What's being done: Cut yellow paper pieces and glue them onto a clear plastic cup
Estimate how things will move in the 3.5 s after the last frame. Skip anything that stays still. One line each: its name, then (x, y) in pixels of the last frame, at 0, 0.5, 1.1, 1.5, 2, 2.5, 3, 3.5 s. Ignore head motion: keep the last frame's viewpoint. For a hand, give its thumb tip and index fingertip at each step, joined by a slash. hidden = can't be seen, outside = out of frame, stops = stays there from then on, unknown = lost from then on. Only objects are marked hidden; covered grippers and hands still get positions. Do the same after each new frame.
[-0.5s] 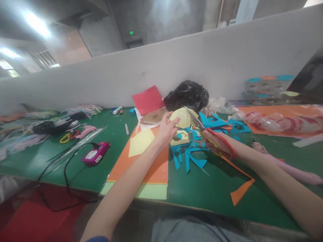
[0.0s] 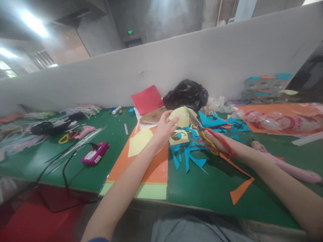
right hand: (200, 132)/(203, 141) (198, 131)/(206, 142) (198, 133)/(202, 142) (199, 133)/(205, 146) (199, 135)/(203, 143) (198, 134)/(209, 144) stops

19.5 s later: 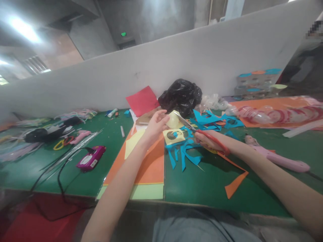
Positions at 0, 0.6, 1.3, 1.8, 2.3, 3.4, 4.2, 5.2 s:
red and yellow handled scissors: (198, 133) (197, 133) (197, 132) (197, 132) (197, 131) (199, 133) (197, 133) (198, 142)
pale yellow paper piece: (174, 120) (174, 120) (175, 119) (176, 120) (177, 120) (174, 125) (171, 121) (191, 134)
left hand: (169, 116)/(167, 112) (171, 117)/(168, 113) (171, 114)/(168, 113) (172, 116)/(168, 111) (175, 117)/(171, 113) (173, 123)/(171, 116) (172, 122)/(170, 117) (193, 131)/(190, 132)

